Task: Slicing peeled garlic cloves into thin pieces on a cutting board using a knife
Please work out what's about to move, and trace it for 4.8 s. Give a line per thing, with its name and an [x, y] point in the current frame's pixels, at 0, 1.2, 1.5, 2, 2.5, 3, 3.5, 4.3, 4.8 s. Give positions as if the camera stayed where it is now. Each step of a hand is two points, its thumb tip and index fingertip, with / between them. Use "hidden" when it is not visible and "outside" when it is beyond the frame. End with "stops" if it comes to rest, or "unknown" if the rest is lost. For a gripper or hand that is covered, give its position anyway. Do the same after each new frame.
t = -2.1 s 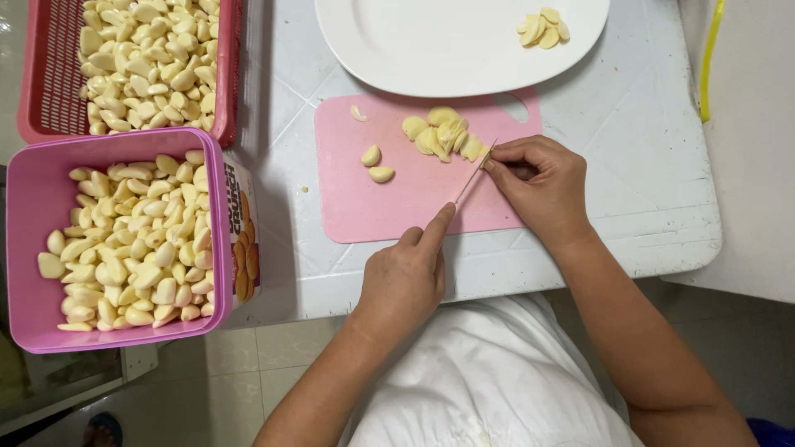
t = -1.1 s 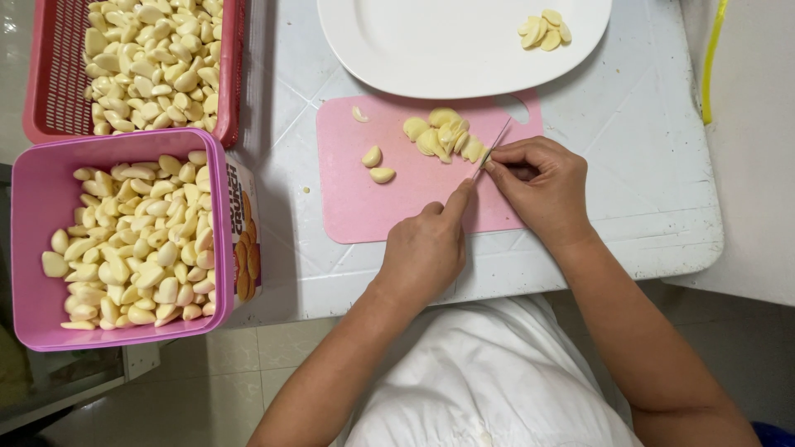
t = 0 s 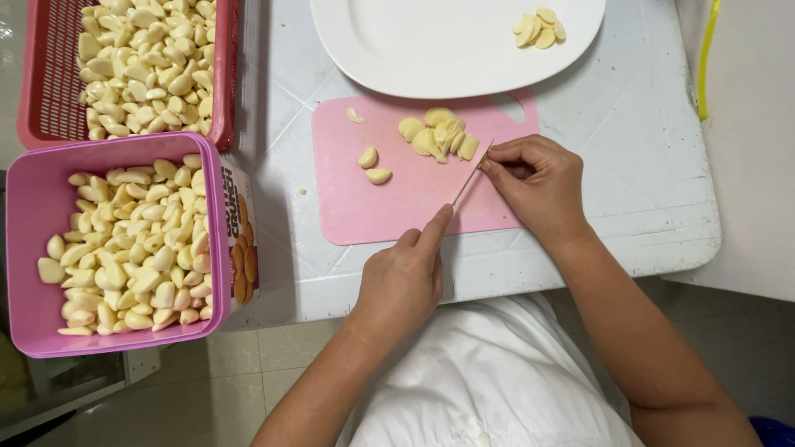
small kitchen knife: [466, 185] [471, 178] [462, 180] [466, 188] [472, 176] [480, 161] [462, 180] [451, 182] [424, 221]
peeled garlic clove: [483, 160] [485, 159] [484, 161] [485, 160] [484, 161] [484, 161] [481, 161] [542, 30] hidden
left hand: [430, 253]/[447, 212] [436, 243]/[454, 199] [433, 244]/[445, 203] [430, 256]/[446, 214] [438, 243]/[454, 201] [448, 226]/[465, 182] [428, 233]/[445, 199] [418, 231]/[434, 197] [425, 231]/[435, 213]
right hand: [485, 162]/[492, 153] [487, 161]/[493, 151] [488, 162]/[492, 153] [488, 161]/[492, 152] [486, 161]/[492, 152] [486, 162]/[491, 152] [477, 169]/[486, 152] [529, 37]/[526, 0] [383, 177]/[374, 152]

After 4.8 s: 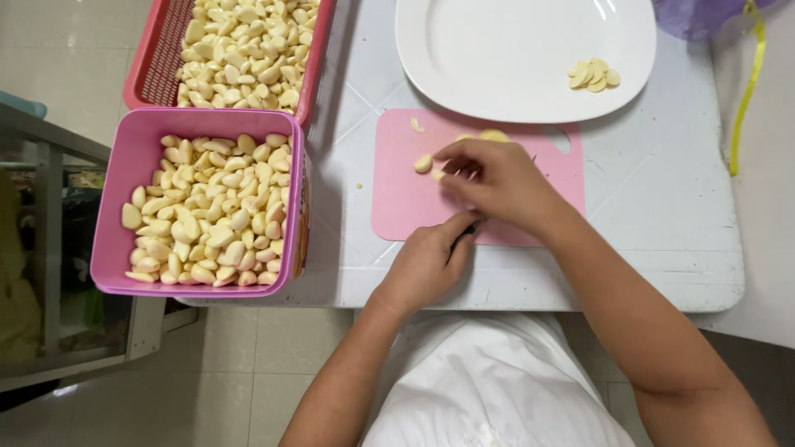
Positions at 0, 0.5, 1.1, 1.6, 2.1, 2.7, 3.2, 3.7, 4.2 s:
small kitchen knife: [472, 227] [510, 188] [520, 191] [522, 195] [524, 191] [528, 184] [524, 190] [519, 200] [520, 196]
peeled garlic clove: [439, 175] [539, 179] stops
left hand: [473, 236]/[482, 222] [476, 240]/[491, 208] [482, 242]/[499, 210] [480, 253]/[501, 217] [483, 248]/[503, 213] [488, 239]/[508, 206] [482, 247]/[503, 212] [476, 257]/[499, 220] [479, 252]/[500, 218]
right hand: [441, 182]/[436, 158] [536, 191]/[541, 168] [531, 188]/[541, 173] stops

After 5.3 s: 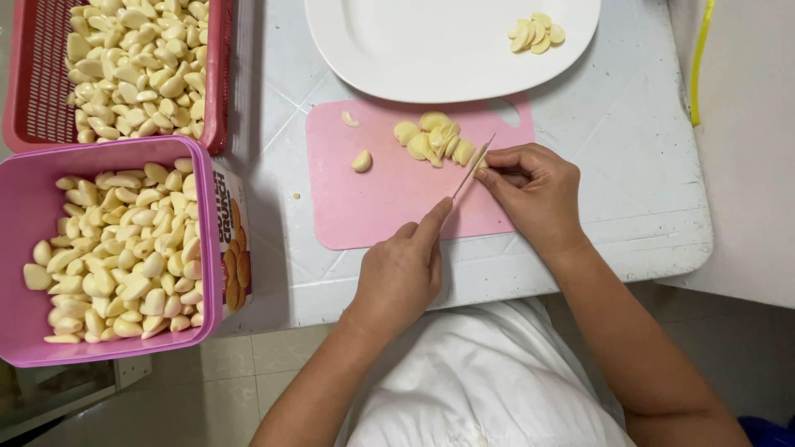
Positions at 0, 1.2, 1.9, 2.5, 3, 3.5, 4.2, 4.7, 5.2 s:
left hand: [429, 245]/[445, 205] [440, 230]/[455, 193] [433, 245]/[450, 204] [432, 247]/[451, 206] [437, 241]/[453, 203] [435, 245]/[451, 202] stops

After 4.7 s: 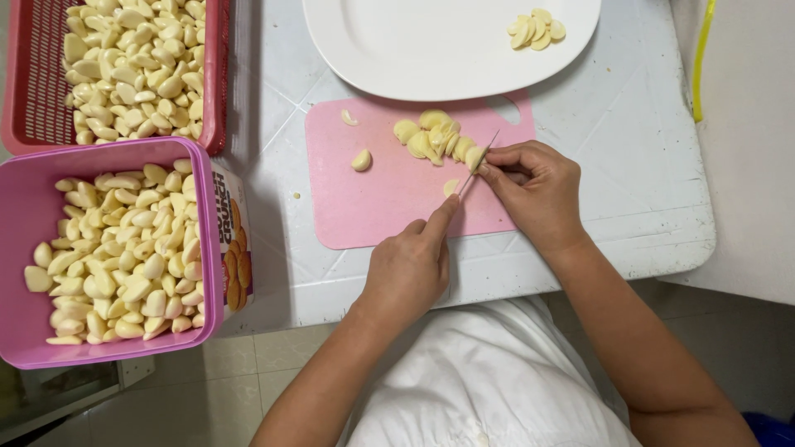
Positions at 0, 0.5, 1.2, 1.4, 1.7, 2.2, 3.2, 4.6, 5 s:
small kitchen knife: [471, 175] [468, 180] [459, 180] [468, 179] [466, 183] [470, 175] [461, 188] [472, 177] [476, 169]

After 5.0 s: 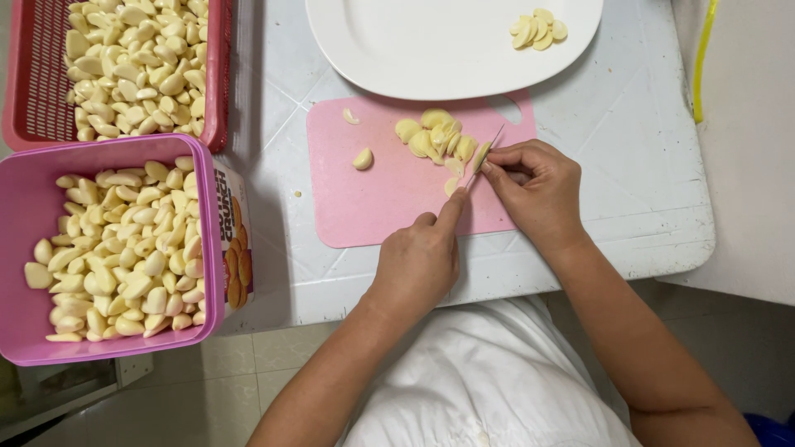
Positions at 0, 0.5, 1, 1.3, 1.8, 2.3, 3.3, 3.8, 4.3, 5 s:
small kitchen knife: [477, 169] [461, 185] [469, 184] [467, 187] [471, 180] [477, 170] [446, 190] [454, 199] [442, 217] [460, 178]
peeled garlic clove: [484, 160] [481, 164] [484, 162] [484, 163] [485, 162] [486, 161] [489, 158] [517, 51] hidden hidden
peeled garlic clove: [363, 159] [363, 159] [363, 159] [363, 159] [363, 159] [363, 159] [363, 159] [363, 159] [382, 151] [481, 166]
left hand: [443, 235]/[459, 194] [427, 243]/[442, 207] [433, 252]/[451, 208] [433, 252]/[451, 211] [439, 244]/[455, 203] [445, 234]/[461, 194] [418, 234]/[433, 203] [415, 239]/[436, 211] [416, 242]/[434, 217] [432, 242]/[443, 201]
right hand: [484, 164]/[491, 155] [486, 163]/[489, 154] [486, 164]/[492, 156] [486, 165]/[492, 158] [485, 167]/[493, 156] [486, 164]/[493, 155] [486, 164]/[496, 147] [487, 61]/[487, 34] [382, 159]/[371, 142] [479, 178]/[489, 153]

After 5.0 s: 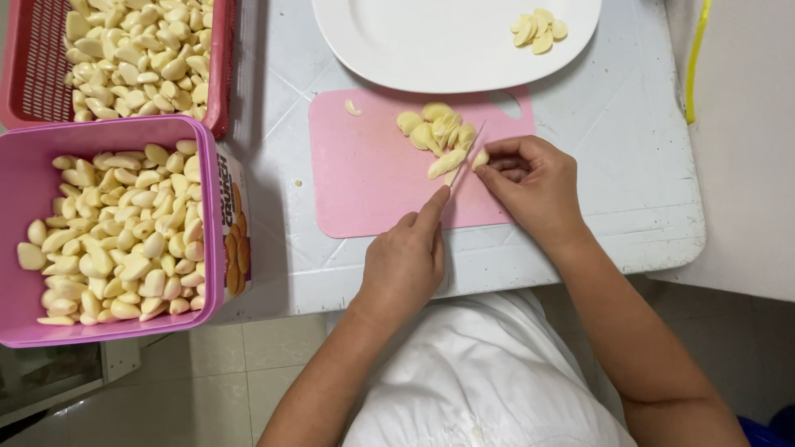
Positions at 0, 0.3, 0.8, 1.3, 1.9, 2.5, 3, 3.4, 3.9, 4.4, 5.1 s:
left hand: [432, 232]/[443, 192] [432, 234]/[447, 196] [434, 240]/[452, 201] [438, 237]/[453, 199] [433, 245]/[447, 206] [437, 243]/[452, 202] [440, 240]/[455, 199] [447, 227]/[460, 187] [436, 240]/[448, 200] [431, 250]/[448, 207] [442, 231]/[457, 191]

